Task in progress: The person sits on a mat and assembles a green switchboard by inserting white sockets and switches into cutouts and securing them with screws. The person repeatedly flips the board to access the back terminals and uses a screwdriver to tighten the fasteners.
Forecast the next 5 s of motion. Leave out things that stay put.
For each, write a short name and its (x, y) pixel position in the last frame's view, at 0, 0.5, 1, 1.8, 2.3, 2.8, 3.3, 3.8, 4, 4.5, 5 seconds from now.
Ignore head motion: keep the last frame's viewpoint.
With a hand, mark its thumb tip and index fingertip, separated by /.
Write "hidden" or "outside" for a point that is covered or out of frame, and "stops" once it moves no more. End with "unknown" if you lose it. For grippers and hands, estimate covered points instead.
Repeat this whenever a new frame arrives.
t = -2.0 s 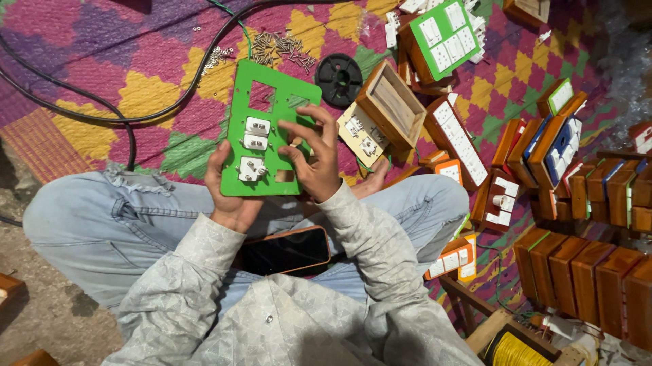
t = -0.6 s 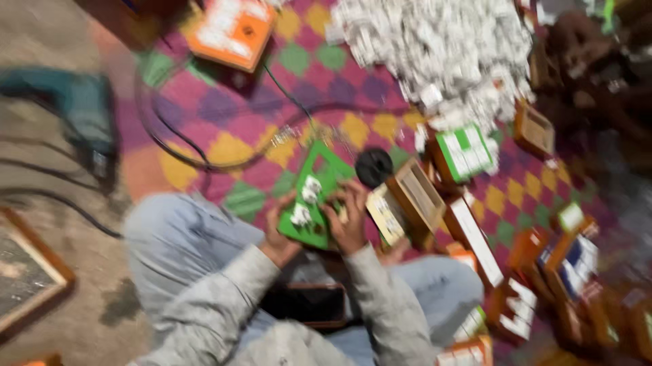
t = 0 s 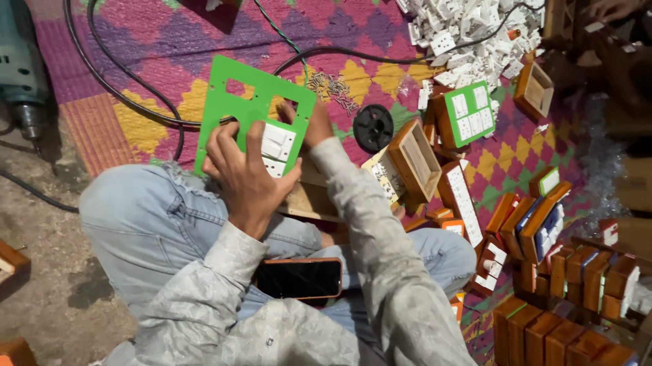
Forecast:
green switchboard plate with white switches and socket: (255, 117) (244, 114) (240, 114) (245, 117) (248, 116) (249, 117) (247, 120) (251, 122) (254, 120) (273, 117) (266, 119)
left hand: (298, 161)/(260, 121) (292, 153)/(252, 118) (288, 146)/(249, 116) (290, 154)/(254, 117) (293, 157)/(261, 119) (291, 157)/(263, 119) (292, 163)/(263, 122) (295, 155)/(255, 117) (295, 153)/(256, 117) (307, 164)/(281, 113) (300, 163)/(289, 110)
right hand: (284, 105)/(287, 102) (288, 93)/(292, 82) (322, 99)/(324, 91) (325, 100)/(328, 98) (325, 114)/(325, 101) (297, 137)/(296, 128) (294, 153)/(287, 132) (300, 152)/(300, 124) (315, 136)/(317, 117) (305, 125)/(302, 116) (304, 143)/(302, 127)

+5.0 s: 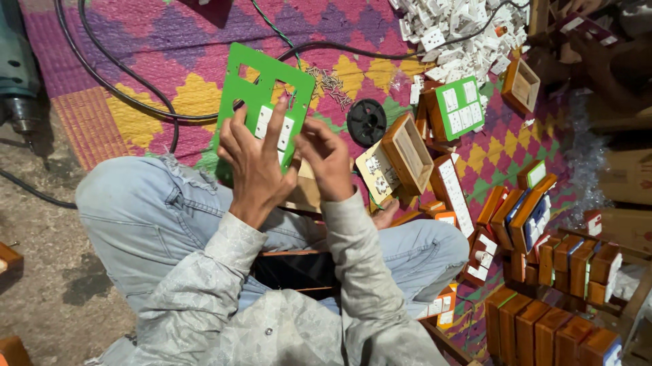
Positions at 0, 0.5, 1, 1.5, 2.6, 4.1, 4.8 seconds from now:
green switchboard plate with white switches and socket: (263, 112) (263, 111) (265, 112) (254, 119) (241, 124) (245, 122) (256, 115)
left hand: (297, 156)/(285, 103) (293, 157)/(289, 106) (290, 159)/(297, 113) (288, 158)/(280, 114) (284, 158)/(266, 110) (284, 162)/(272, 113) (291, 163)/(285, 113)
right hand: (300, 136)/(299, 121) (294, 149)/(293, 134) (297, 144)/(297, 145) (290, 137)/(303, 132) (316, 84)/(317, 77) (292, 149)/(298, 136) (307, 147)/(310, 135)

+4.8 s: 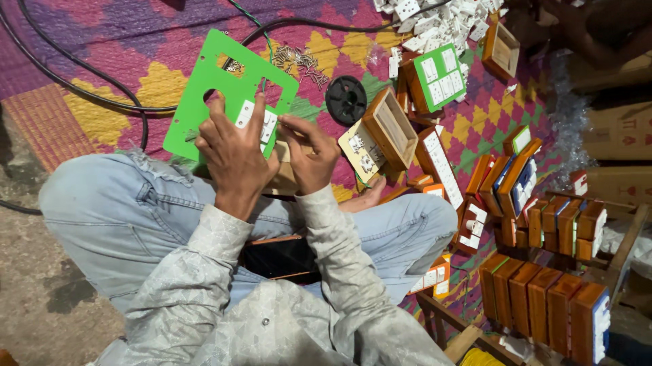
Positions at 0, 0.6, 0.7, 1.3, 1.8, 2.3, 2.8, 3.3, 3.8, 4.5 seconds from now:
green switchboard plate with white switches and socket: (230, 102) (232, 106) (233, 105) (225, 112) (229, 110) (237, 116) (240, 120) (249, 120) (275, 137) (274, 148)
left hand: (273, 149)/(260, 97) (277, 148)/(263, 99) (277, 149)/(264, 100) (269, 151)/(255, 100) (274, 149)/(258, 102) (274, 157)/(271, 109) (274, 161)/(273, 115) (290, 162)/(276, 111) (294, 194)/(317, 133) (292, 209)/(314, 147)
right hand: (287, 131)/(289, 118) (282, 127)/(292, 114) (282, 127)/(291, 115) (275, 144)/(270, 120) (289, 139)/(288, 119) (277, 133)/(295, 109) (276, 133)/(289, 114) (284, 134)/(293, 114) (310, 124)/(311, 103) (311, 136)/(308, 110)

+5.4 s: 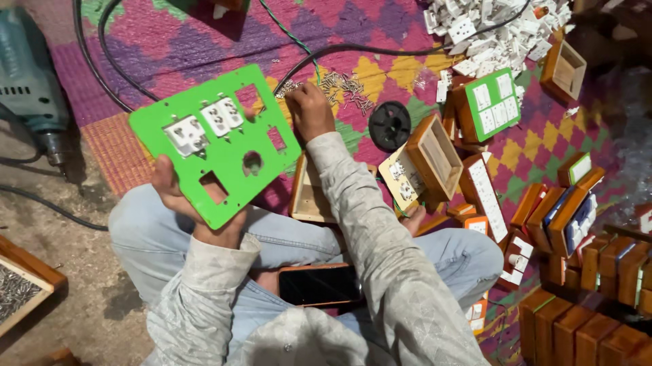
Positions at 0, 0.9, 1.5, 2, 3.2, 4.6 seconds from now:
green switchboard plate with white switches and socket: (217, 142) (297, 174) (318, 194) (327, 186) stops
left hand: (162, 161)/(195, 111) (258, 174)/(290, 146) (311, 212)/(331, 158) (339, 238)/(333, 162) (345, 243)/(336, 166) (341, 238)/(332, 164)
right hand: (285, 97)/(287, 91) (355, 140)/(358, 133) (347, 170)/(346, 164) (343, 170)/(341, 163) stops

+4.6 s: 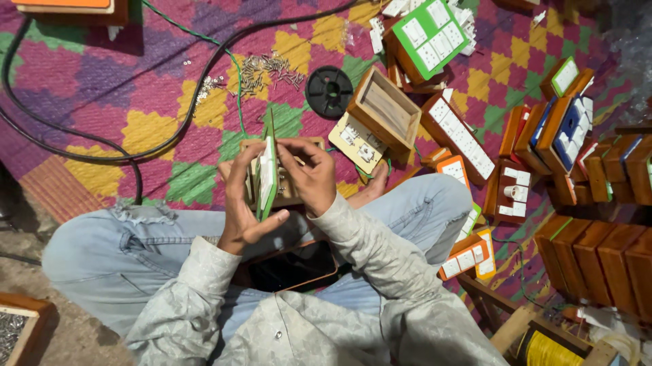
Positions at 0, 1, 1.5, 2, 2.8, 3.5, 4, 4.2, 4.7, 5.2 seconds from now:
green switchboard plate with white switches and socket: (267, 168) (284, 168) (289, 165) (143, 160) (118, 167) (203, 154) (253, 170) (254, 170) (254, 167) (253, 160)
left hand: (288, 214)/(262, 147) (309, 209)/(277, 146) (310, 198)/(280, 142) (133, 183)/(138, 139) (89, 191)/(102, 143) (177, 174)/(191, 128) (240, 190)/(251, 129) (235, 191)/(249, 136) (244, 187)/(249, 130) (266, 195)/(248, 132)
right hand: (282, 152)/(278, 143) (301, 149)/(298, 143) (305, 142)/(303, 135) (267, 112)/(268, 105) (226, 98)/(226, 91) (262, 102)/(266, 97) (279, 137)/(276, 127) (279, 139)/(276, 130) (274, 138)/(271, 129) (265, 137)/(266, 132)

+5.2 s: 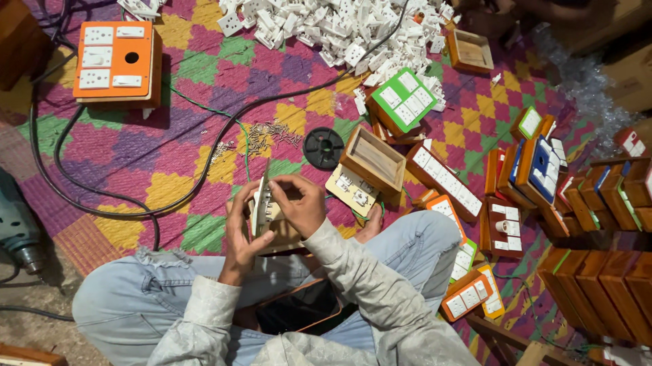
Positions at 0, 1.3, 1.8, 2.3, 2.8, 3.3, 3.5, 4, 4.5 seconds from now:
green switchboard plate with white switches and socket: (261, 205) (273, 214) (253, 220) (252, 221) (252, 222) (253, 219) (267, 212) (250, 175) (258, 171)
left hand: (274, 235)/(257, 182) (270, 239)/(267, 191) (201, 215)/(219, 192) (198, 216)/(215, 191) (198, 216)/(215, 190) (199, 218)/(216, 191) (217, 224)/(232, 190) (233, 208)/(225, 186) (263, 216)/(246, 194)
right hand: (271, 185)/(272, 181) (289, 171)/(292, 165) (280, 194)/(268, 181) (280, 198)/(271, 183) (279, 199)/(271, 183) (285, 190)/(283, 168) (305, 173)/(304, 161) (307, 201)/(306, 202) (303, 190)/(326, 148)

